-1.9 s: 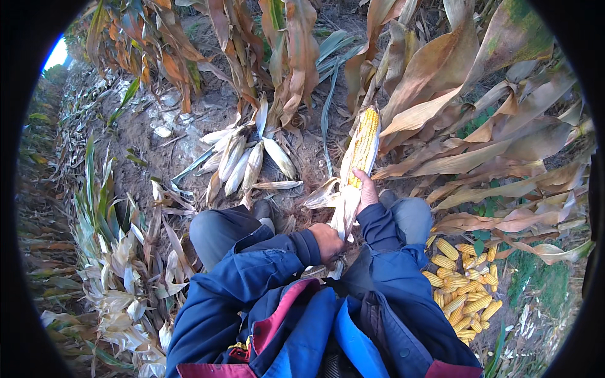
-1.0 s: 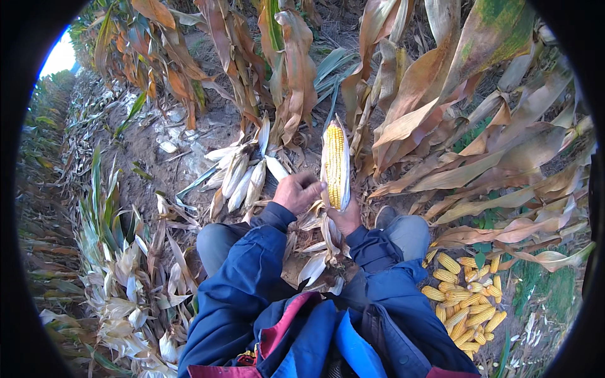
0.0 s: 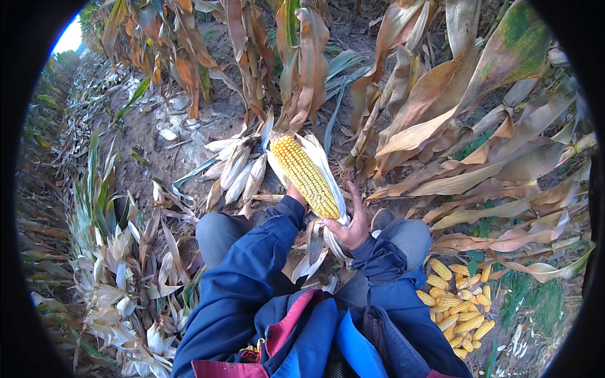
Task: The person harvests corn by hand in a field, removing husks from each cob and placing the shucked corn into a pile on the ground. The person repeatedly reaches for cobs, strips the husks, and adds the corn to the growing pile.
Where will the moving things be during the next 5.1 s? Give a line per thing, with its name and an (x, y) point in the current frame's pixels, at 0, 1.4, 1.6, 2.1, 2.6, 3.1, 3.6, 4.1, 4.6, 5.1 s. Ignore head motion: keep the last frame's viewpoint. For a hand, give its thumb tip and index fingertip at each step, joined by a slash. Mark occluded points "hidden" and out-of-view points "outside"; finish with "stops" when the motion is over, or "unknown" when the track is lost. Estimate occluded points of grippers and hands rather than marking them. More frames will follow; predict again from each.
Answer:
large yellow corn cob: (305, 177) (324, 183) (310, 177) (261, 158) (397, 175) hidden hidden hidden hidden hidden
pale corn husk: (331, 232) (322, 241) (323, 233) (313, 207) (305, 208) (345, 189) (50, 226) hidden hidden hidden
slender ear of corn: (255, 177) (255, 177) (255, 177) (255, 177) (255, 177) (255, 177) (255, 177) (255, 177) (261, 180) (266, 157)
left hand: (306, 168)/(321, 170) (346, 175)/(335, 158) (316, 147)/(307, 142) (227, 140)/(237, 138) (366, 169)/(388, 160) (338, 217)/(338, 184) (68, 243)/(77, 231) (236, 202)/(234, 202) (262, 204)/(250, 203) (247, 178)/(246, 163)
right hand: (326, 221)/(349, 184) (320, 233)/(325, 223) (324, 225)/(327, 213) (324, 236)/(327, 224) (312, 240)/(317, 224) (348, 194)/(346, 183) (363, 192)/(372, 179) (382, 177)/(381, 173) (364, 185)/(363, 183) (331, 190)/(336, 163)

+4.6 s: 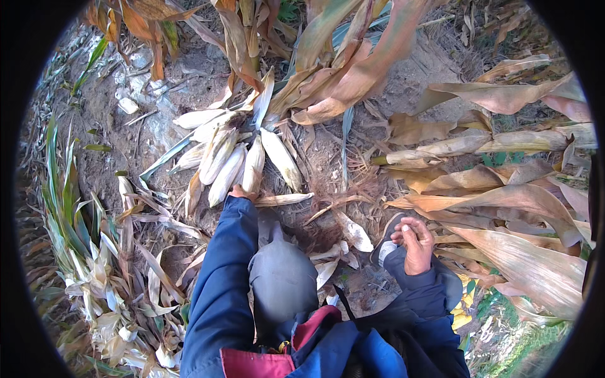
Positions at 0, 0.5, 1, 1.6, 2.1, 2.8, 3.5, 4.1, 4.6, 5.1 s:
slender ear of corn: (253, 167) (269, 173) (370, 199) (368, 260) (379, 246) (373, 244) (386, 249) (405, 260) (390, 233) (385, 247)
left hand: (255, 195)/(238, 190) (239, 193)/(235, 170) (312, 216)/(276, 172) (345, 199)/(331, 200) (383, 245)/(378, 237) (377, 224)/(379, 237) (374, 265)/(368, 288) (381, 340)/(366, 336) (392, 251)/(386, 221) (391, 259)/(378, 232)
right hand: (405, 227)/(403, 221) (366, 236)/(382, 206) (364, 250)/(388, 226) (362, 300)/(379, 259) (395, 273)/(361, 273) (364, 273)/(380, 244) (375, 275)/(366, 253) (411, 213)/(395, 205) (406, 246)/(404, 228) (390, 245)/(395, 215)

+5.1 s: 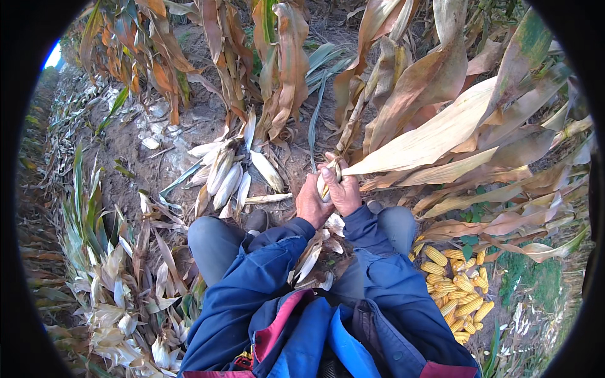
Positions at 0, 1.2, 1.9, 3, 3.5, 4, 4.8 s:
slender ear of corn: (328, 181) (265, 168) (298, 181) (338, 183) (351, 181) (360, 184) (394, 181)
pale corn husk: hidden (309, 223) (314, 246) (300, 222) (312, 238) (321, 245) (293, 201)
left hand: (339, 195)/(322, 175) (242, 146)/(249, 144) (267, 140)/(287, 145) (262, 154)/(272, 166) (332, 213)/(321, 178) (335, 215)/(323, 200) (304, 204)/(339, 174)
right hand: (323, 170)/(328, 158) (357, 174)/(350, 190) (314, 215)/(322, 189) (349, 171)/(348, 169) (368, 170)/(365, 162) (386, 169)/(376, 165) (431, 174)/(409, 165)

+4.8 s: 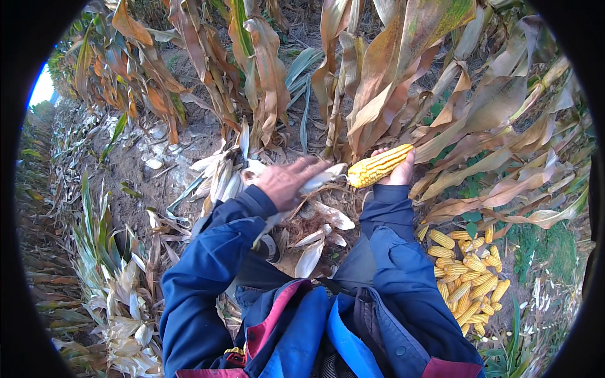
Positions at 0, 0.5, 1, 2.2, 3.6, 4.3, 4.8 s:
slender ear of corn: (380, 165) (372, 168) (447, 189) hidden hidden hidden hidden
pale corn husk: (284, 194) (326, 233) (257, 184) hidden hidden hidden hidden
white-husked ear of corn: (231, 188) (231, 188) hidden (228, 183) (299, 156) (308, 163) (312, 164)
white corn husk: hidden hidden hidden hidden (295, 204) (303, 219) (312, 225)
left hand: (294, 196)/(322, 163) (342, 197)/(347, 198) (252, 153)/(247, 153) (235, 217)/(222, 215) (268, 138)/(275, 146) (281, 132)/(287, 137) (284, 140)/(292, 141)
right hand: (415, 152)/(392, 147) (414, 149)/(389, 145) (471, 180)/(454, 173) (358, 173)/(355, 172) (309, 188)/(315, 164) (326, 189)/(317, 183) (330, 192)/(321, 184)

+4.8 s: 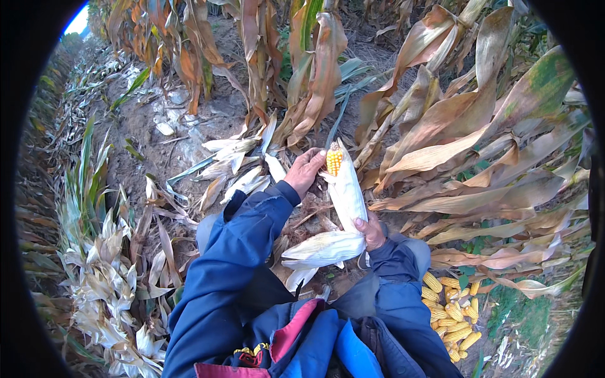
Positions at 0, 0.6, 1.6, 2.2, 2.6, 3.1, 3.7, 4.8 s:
white-husked ear of corn: (345, 189) (357, 198) (381, 211) (389, 201) (373, 198) (328, 168) (335, 163) (331, 152)
white corn husk: (326, 249) (322, 235) (309, 226) (337, 251) (334, 248) (337, 227) (317, 242) (319, 246)
left hand: (322, 154)/(329, 157) (347, 181)/(340, 185) (294, 200)/(285, 204) (374, 230)/(370, 205) (369, 231)/(369, 200) (323, 157)/(324, 150) (337, 157)/(331, 148) (303, 133)/(315, 136)
right hand: (355, 222)/(344, 208) (343, 197)/(353, 186) (400, 209)/(403, 198) (404, 189)/(401, 185) (395, 185)/(383, 185) (378, 188)/(371, 201) (327, 212)/(334, 193) (320, 224)/(326, 212)

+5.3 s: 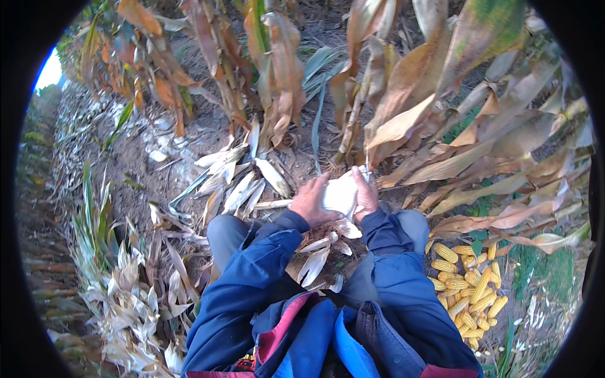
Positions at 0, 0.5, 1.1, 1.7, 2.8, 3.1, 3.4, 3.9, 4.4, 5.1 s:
white corn husk: (341, 196) (77, 193) hidden hidden hidden hidden hidden hidden hidden hidden
ear of corn with brown silk: (238, 192) (238, 192) (238, 192) (250, 192) (330, 177) (324, 181) (322, 182) (320, 178) (338, 175) (322, 197)
left hand: (339, 214)/(329, 169) (88, 192)/(96, 185) (234, 213)/(228, 210) (260, 215)/(252, 219) (304, 142)/(305, 140) (285, 141)/(288, 142) (285, 142)/(290, 145) (319, 191)/(321, 181) (325, 166)/(321, 168) (325, 184)/(320, 177)
right hand: (355, 170)/(352, 172) (362, 171)/(366, 163) (349, 182)/(353, 176) (341, 188)/(341, 182) (332, 204)/(333, 179) (335, 212)/(333, 186) (332, 211)/(331, 186) (331, 201)/(338, 169) (332, 190)/(360, 158) (334, 200)/(333, 190)

